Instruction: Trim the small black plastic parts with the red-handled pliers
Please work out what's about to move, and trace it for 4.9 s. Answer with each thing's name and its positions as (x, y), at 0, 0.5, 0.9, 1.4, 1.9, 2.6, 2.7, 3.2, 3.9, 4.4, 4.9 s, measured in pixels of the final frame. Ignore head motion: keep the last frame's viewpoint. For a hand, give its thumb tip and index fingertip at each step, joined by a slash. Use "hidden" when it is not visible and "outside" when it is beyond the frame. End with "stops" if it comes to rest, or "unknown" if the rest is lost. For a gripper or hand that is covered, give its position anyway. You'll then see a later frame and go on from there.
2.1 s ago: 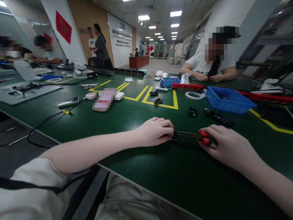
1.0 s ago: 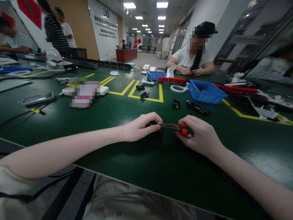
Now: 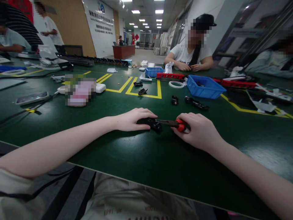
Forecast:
red-handled needle-nose pliers: (175, 124) (174, 124) (170, 119) (169, 116) (171, 115) (171, 111) (171, 110) (170, 107) (171, 117) (179, 120) (181, 119)
left hand: (149, 127)/(158, 118) (152, 132)/(154, 130) (153, 130)/(155, 128) (152, 130)/(155, 127) (152, 129)/(155, 127) (152, 129)/(155, 127) (151, 129)/(155, 127) (151, 128)/(157, 127) (154, 131)/(156, 128) (154, 130)/(156, 130) (153, 131)/(155, 131)
right hand: (174, 128)/(178, 125) (173, 129)/(177, 126) (176, 122)/(175, 126) (178, 121)/(175, 125) (179, 120)/(177, 124) (177, 121)/(175, 123) (177, 121)/(175, 123) (176, 120)/(174, 123) (176, 122)/(174, 125) (182, 120)/(179, 121) (182, 118)/(182, 119)

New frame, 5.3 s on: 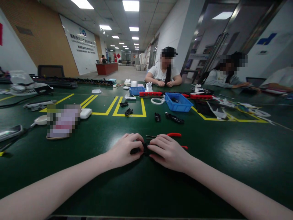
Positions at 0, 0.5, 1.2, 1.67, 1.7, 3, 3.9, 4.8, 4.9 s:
red-handled needle-nose pliers: (168, 136) (168, 136) (168, 136) (168, 136) (168, 136) (168, 136) (158, 132) (153, 141) (153, 140)
small black plastic part: (143, 149) (140, 144) (135, 147) (135, 146) (135, 146) (136, 143) (135, 138) (132, 140) (132, 139)
left hand: (141, 152)/(142, 152) (141, 146)/(141, 147) (139, 151)/(140, 149) (140, 151)/(140, 149) (140, 151)/(140, 149) (139, 149)/(139, 146) (135, 142)/(136, 140) (136, 144)/(136, 142) (135, 144)/(136, 142)
right hand: (153, 152)/(149, 147) (146, 148)/(145, 147) (143, 146)/(141, 148) (143, 146)/(142, 147) (143, 146)/(142, 147) (149, 146)/(142, 137) (162, 139)/(163, 132) (159, 146)/(158, 136) (159, 147)/(158, 136)

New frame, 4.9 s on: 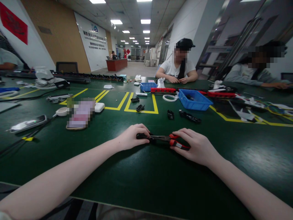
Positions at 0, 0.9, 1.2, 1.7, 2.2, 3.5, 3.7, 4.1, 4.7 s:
red-handled needle-nose pliers: (169, 139) (169, 139) (168, 141) (172, 144) stops
left hand: (149, 141)/(149, 139) (149, 142)/(149, 139) (149, 142)/(149, 140) (150, 145)/(151, 143) (151, 145)/(152, 143) (153, 147)/(153, 144) stops
right hand: (174, 146)/(172, 135) (172, 146)/(173, 135) (172, 148)/(172, 138) (174, 152)/(176, 142) (174, 150)/(176, 140) (181, 141)/(178, 141) (180, 141)/(178, 142) stops

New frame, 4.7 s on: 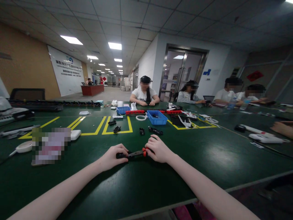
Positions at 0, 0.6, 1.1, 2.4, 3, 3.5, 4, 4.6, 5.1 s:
red-handled needle-nose pliers: (141, 152) (142, 153) (143, 151) (143, 151) (142, 151) (143, 151) (145, 147) (144, 148) (143, 145)
left hand: (127, 159)/(128, 157) (130, 160)/(132, 152) (132, 158)/(131, 151) (131, 159)/(132, 151) (131, 159)/(132, 151) (131, 159)/(133, 151) (130, 160)/(135, 151) (131, 161)/(135, 152) (130, 157)/(130, 147)
right hand: (146, 150)/(146, 150) (146, 151)/(146, 151) (147, 150)/(147, 149) (147, 149)/(146, 148) (147, 148)/(146, 149) (147, 148)/(146, 148) (148, 146)/(149, 145) (149, 144)/(148, 141) (145, 150)/(146, 143)

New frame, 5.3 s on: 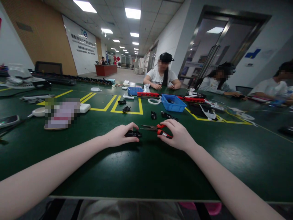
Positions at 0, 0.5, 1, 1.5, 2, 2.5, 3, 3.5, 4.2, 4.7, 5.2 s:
red-handled needle-nose pliers: (157, 128) (155, 132) (153, 135) stops
right hand: (159, 136)/(160, 126) (157, 139)/(157, 127) (156, 142)/(155, 131) (155, 143)/(155, 134) (156, 143)/(155, 134) (155, 144)/(154, 136) (155, 142)/(155, 134) stops

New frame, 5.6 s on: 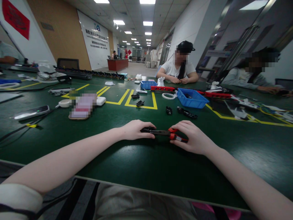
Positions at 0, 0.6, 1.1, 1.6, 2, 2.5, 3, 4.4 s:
left hand: (154, 137)/(156, 129) (154, 137)/(156, 130) (154, 138)/(156, 130) (154, 140)/(157, 130) (154, 140)/(156, 130) (153, 141)/(156, 130) (153, 142)/(156, 133) (147, 139)/(149, 136)

